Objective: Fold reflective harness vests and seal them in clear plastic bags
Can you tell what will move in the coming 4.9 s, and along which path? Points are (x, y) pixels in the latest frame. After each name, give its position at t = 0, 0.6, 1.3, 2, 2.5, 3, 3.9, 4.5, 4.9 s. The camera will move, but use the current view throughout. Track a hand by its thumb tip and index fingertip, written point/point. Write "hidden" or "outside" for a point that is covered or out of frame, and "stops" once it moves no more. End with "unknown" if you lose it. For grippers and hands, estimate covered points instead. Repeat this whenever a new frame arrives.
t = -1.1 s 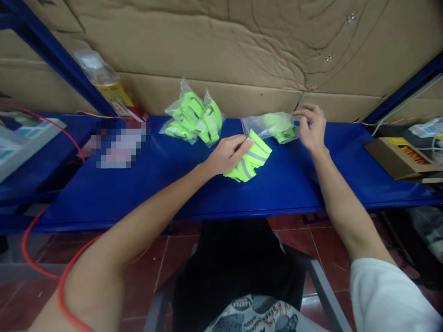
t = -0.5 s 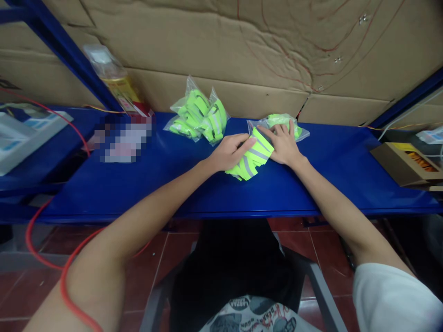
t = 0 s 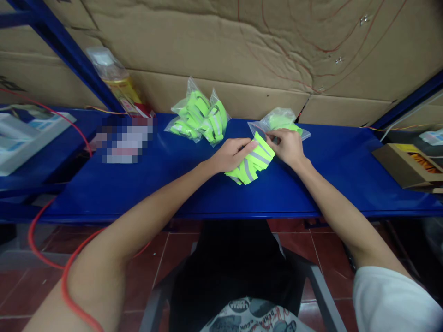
neon yellow reflective harness vest: (252, 160) (248, 150) (245, 150) (246, 149) (245, 146) (247, 148) (246, 142) stops
clear plastic zip bag: (271, 125) (256, 114) (261, 98) (276, 92) (273, 90) (257, 90) (269, 119) (261, 128) (258, 128)
left hand: (258, 143)/(242, 154) (251, 135)/(247, 139) (246, 133)/(239, 125) (251, 136)/(241, 130) (247, 131)/(241, 135) (250, 133)/(242, 137) (256, 151)/(248, 137) (254, 151)/(247, 152) (252, 148)/(247, 150)
right hand: (265, 136)/(262, 138) (266, 129)/(262, 129) (260, 143)/(258, 140) (257, 137)/(258, 128) (255, 146)/(257, 129) (261, 136)/(265, 113) (265, 130)/(268, 133) (257, 139)/(262, 145) (257, 142)/(260, 147)

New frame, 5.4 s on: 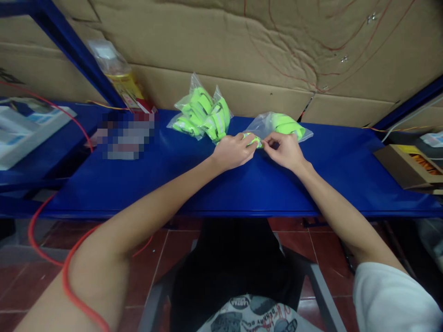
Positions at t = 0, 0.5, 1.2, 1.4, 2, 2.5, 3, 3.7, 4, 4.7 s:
neon yellow reflective harness vest: (247, 141) (250, 140) (249, 138) (249, 137) (257, 138) (261, 137) (261, 137) (257, 138) (258, 138) (252, 138)
clear plastic zip bag: (261, 126) (273, 126) (268, 128) (268, 125) (268, 106) (275, 110) (275, 107) (264, 103) (260, 108) (253, 126)
left hand: (251, 147)/(254, 145) (253, 143)/(255, 129) (248, 143)/(248, 141) (253, 142)/(250, 138) (255, 127)/(249, 128) (169, 88)/(162, 101) (187, 91)/(188, 87) (253, 141)/(248, 138) (253, 143)/(250, 140) (255, 144)/(248, 130)
right hand: (261, 143)/(263, 147) (255, 146)/(254, 153) (252, 146)/(250, 152) (250, 148)/(247, 148) (263, 125)/(257, 126) (269, 122)/(267, 127) (269, 122)/(265, 127) (253, 147)/(256, 126) (257, 163)/(254, 128) (254, 144)/(260, 126)

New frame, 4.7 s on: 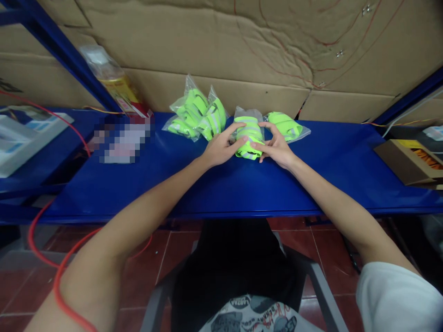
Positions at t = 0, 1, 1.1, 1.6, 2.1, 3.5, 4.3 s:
left hand: (251, 144)/(244, 130) (243, 138)/(245, 126) (243, 136)/(244, 125) (247, 133)/(245, 126) (241, 139)/(246, 123) (247, 143)/(249, 121) (242, 136)/(244, 132)
right hand: (249, 144)/(257, 125) (247, 151)/(248, 127) (248, 147)/(249, 127) (248, 142)/(253, 132) (249, 141)/(254, 129) (248, 138)/(264, 134) (248, 139)/(257, 133)

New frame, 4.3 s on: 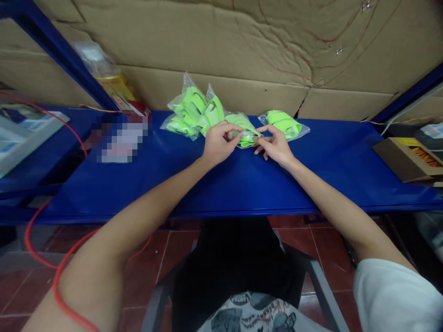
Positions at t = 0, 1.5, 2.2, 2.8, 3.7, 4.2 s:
left hand: (241, 134)/(243, 131) (242, 149)/(243, 131) (237, 145)/(236, 135) (241, 141)/(232, 143) (234, 146)/(240, 147) (226, 149)/(240, 139)
right hand: (247, 138)/(256, 132) (249, 151)/(247, 132) (252, 147)/(243, 137) (252, 144)/(245, 133) (258, 149)/(244, 145) (262, 150)/(251, 144)

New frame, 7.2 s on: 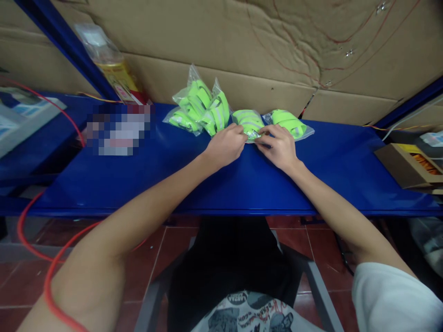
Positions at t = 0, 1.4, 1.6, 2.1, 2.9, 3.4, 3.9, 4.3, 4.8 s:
left hand: (241, 141)/(242, 144) (241, 133)/(240, 134) (240, 134)/(241, 135) (244, 139)/(246, 136) (250, 142)/(250, 144) (246, 139)/(248, 141) (248, 140)/(248, 142) (250, 141)/(250, 142) (239, 140)/(243, 141)
right hand: (257, 140)/(253, 144) (263, 138)/(260, 138) (261, 139)/(260, 139) (260, 142)/(257, 144) (255, 145)/(254, 145) stops

